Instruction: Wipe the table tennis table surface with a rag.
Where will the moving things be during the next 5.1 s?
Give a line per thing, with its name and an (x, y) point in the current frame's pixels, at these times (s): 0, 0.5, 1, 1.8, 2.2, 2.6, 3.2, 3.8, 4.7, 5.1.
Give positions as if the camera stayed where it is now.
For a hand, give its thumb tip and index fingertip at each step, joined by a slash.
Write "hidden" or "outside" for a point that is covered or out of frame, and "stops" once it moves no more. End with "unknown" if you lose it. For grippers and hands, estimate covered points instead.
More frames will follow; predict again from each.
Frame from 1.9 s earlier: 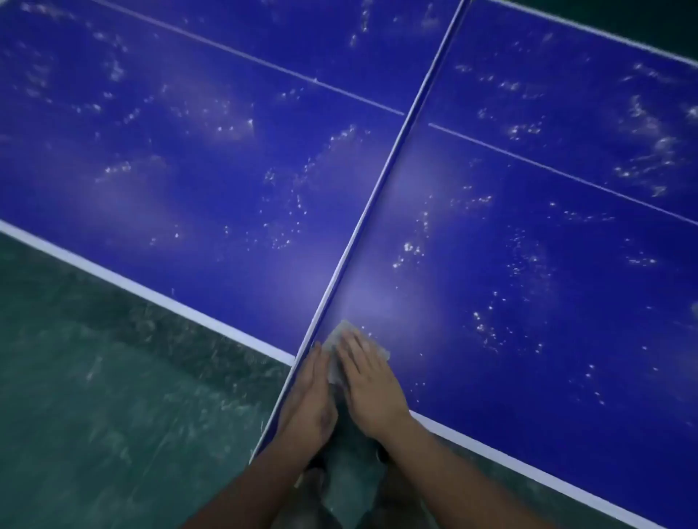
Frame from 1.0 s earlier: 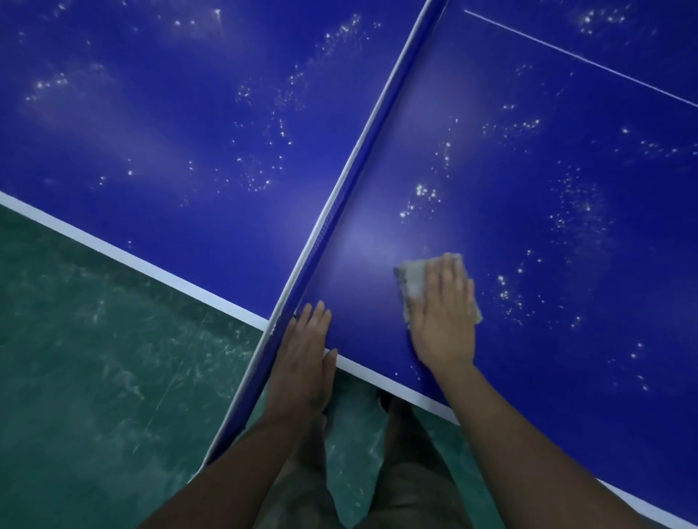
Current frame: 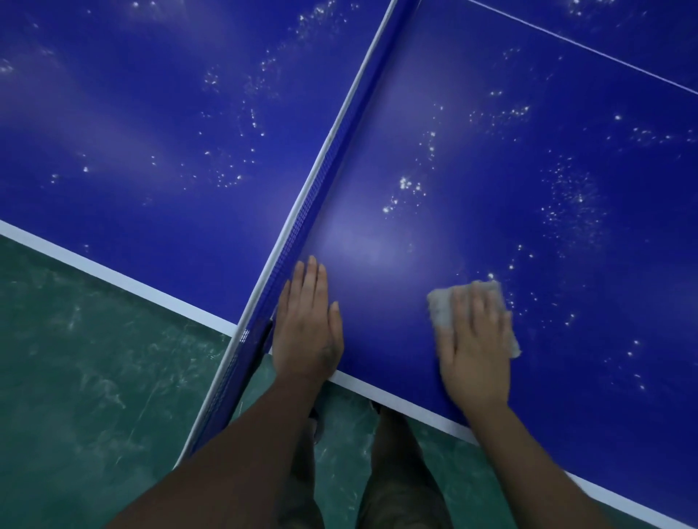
small grey-blue rag: (472, 323) (387, 254) (372, 242) (401, 251) (433, 249) (458, 198) (448, 197) (413, 161) (502, 196) (425, 128)
left hand: (326, 301)/(313, 265) (324, 302)/(312, 266) (325, 302)/(312, 267) (324, 302)/(312, 268) (334, 289)/(319, 258) (367, 230)/(353, 197) (369, 226)/(355, 194) (366, 225)/(355, 194) (364, 230)/(354, 197) (381, 196)/(365, 171)
right hand: (449, 325)/(463, 291) (371, 268)/(373, 231) (347, 253)/(360, 215) (387, 257)/(396, 219) (410, 250)/(427, 215) (437, 196)/(461, 167) (426, 198)/(441, 164) (392, 165)/(400, 131) (481, 193)/(507, 167) (404, 126)/(415, 98)

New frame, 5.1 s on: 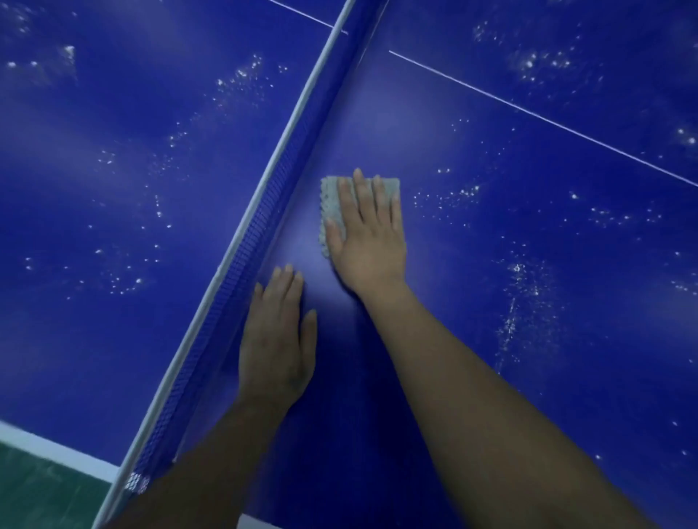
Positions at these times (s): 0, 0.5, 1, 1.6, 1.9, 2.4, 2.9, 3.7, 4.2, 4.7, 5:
small grey-blue rag: (361, 217) (473, 231) (485, 250) (512, 199) (434, 195) (378, 133) (401, 129) (562, 152) (558, 185) (470, 208) (542, 228)
left hand: (307, 307)/(290, 273) (342, 246)/(323, 209) stops
right hand: (336, 217)/(349, 181) (453, 226)/(479, 196) (462, 248)/(488, 217) (493, 191)/(521, 167) (414, 198)/(422, 162) (355, 135)/(363, 101) (374, 128)/(387, 93) (545, 138)/(570, 120) (545, 169)/(575, 152) (446, 205)/(461, 172) (523, 216)/(556, 195)

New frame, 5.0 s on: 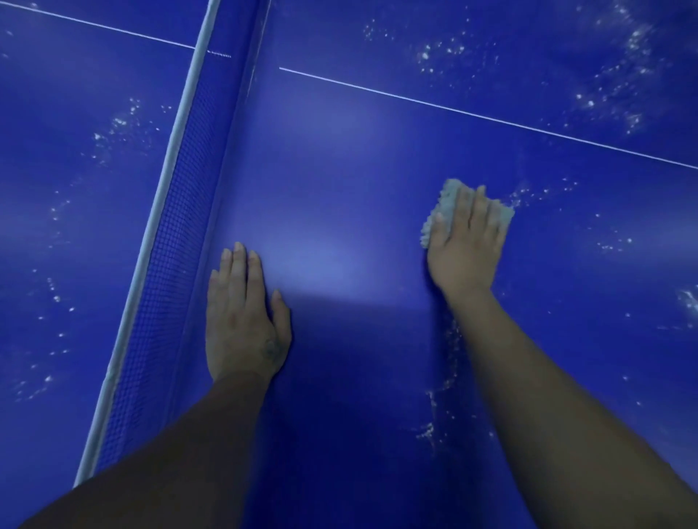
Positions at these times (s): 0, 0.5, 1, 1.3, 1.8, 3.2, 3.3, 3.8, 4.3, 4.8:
small grey-blue rag: (467, 222) (421, 277) (420, 335) (385, 378) (465, 399) outside outside outside outside (557, 507)
left hand: (269, 288)/(241, 252) (269, 289)/(242, 253) (294, 376)/(285, 333) (299, 397)/(288, 350) (299, 397)/(287, 352) (297, 488)/(279, 438) (297, 489)/(279, 438) (311, 484)/(292, 435) (399, 455)/(381, 407) (400, 456)/(383, 407)
right hand: (446, 214)/(473, 186) (396, 278)/(413, 239) (395, 340)/(404, 297) (361, 387)/(366, 341) (442, 395)/(462, 357) outside/(461, 504) outside/(529, 499) outside/(555, 510) outside/(474, 500) (531, 503)/(545, 460)

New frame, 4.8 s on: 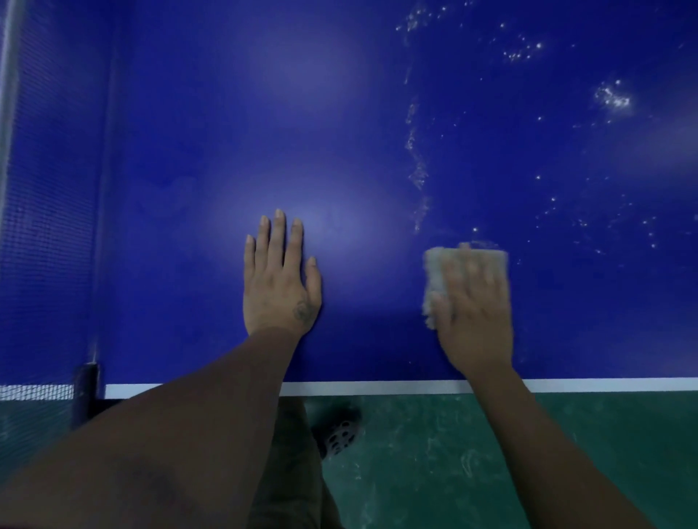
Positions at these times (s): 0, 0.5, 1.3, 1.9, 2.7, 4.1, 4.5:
small grey-blue rag: (466, 289) (413, 271) (501, 343) (421, 225) (453, 172) (447, 73) (388, 59)
left hand: (308, 256)/(288, 217) (306, 255)/(288, 217) (306, 254)/(289, 217) (305, 253)/(286, 217) (304, 253)/(287, 219) (343, 125)/(317, 95) (341, 127)/(316, 95)
right hand: (442, 290)/(454, 253) (386, 275)/(397, 235) (472, 341)/(495, 303) (402, 228)/(410, 190) (434, 170)/(452, 134) (426, 72)/(439, 35) (369, 66)/(362, 34)

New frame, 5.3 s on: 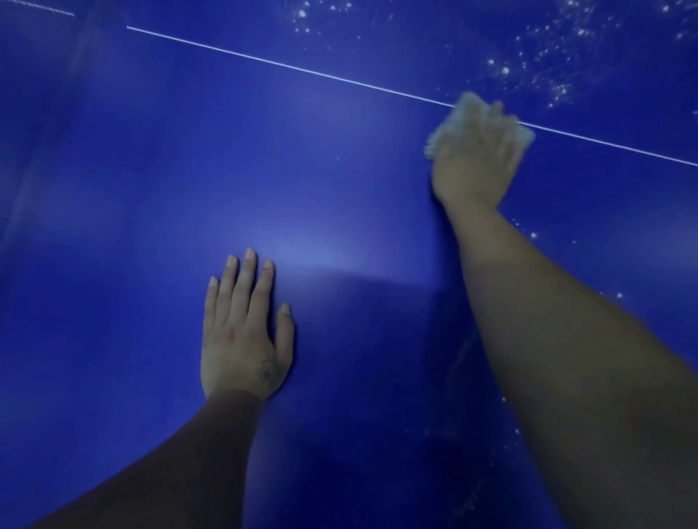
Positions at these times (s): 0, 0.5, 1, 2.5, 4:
small grey-blue rag: (479, 140) (456, 194) (528, 246) (417, 445) outside
left hand: (277, 301)/(256, 259) (277, 301)/(256, 259) (277, 301)/(255, 260) (289, 363)/(279, 316) (396, 492)/(375, 436)
right hand: (455, 129)/(478, 97) (430, 196)/(445, 156) (509, 236)/(542, 207) (395, 447)/(398, 404) outside

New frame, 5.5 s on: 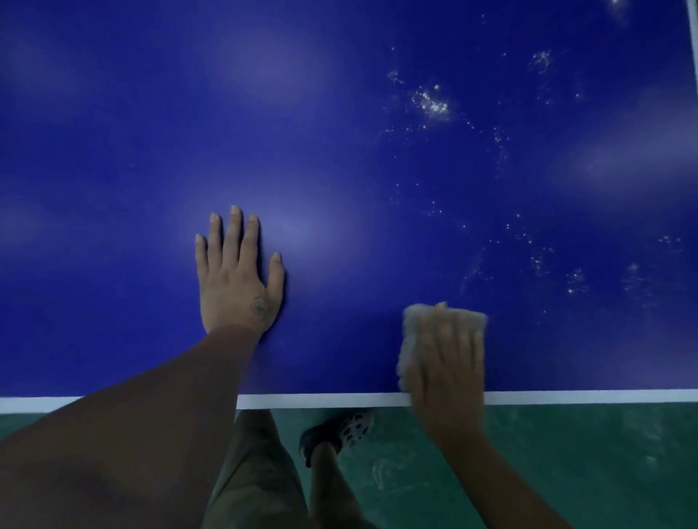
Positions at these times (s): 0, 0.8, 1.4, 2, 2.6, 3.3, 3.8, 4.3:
small grey-blue rag: (442, 349) (415, 251) (411, 187) (381, 130) (375, 65) outside (439, 34) (494, 74)
left hand: (272, 252)/(241, 215) (270, 251)/(242, 214) (267, 251)/(241, 214) (288, 146)/(254, 119) (297, 143)/(262, 118) stops
right hand: (416, 352)/(430, 312) (394, 253)/(405, 213) (388, 188)/(392, 151) (364, 140)/(361, 98) (355, 76)/(356, 35) outside (422, 37)/(420, 11) (471, 73)/(489, 41)

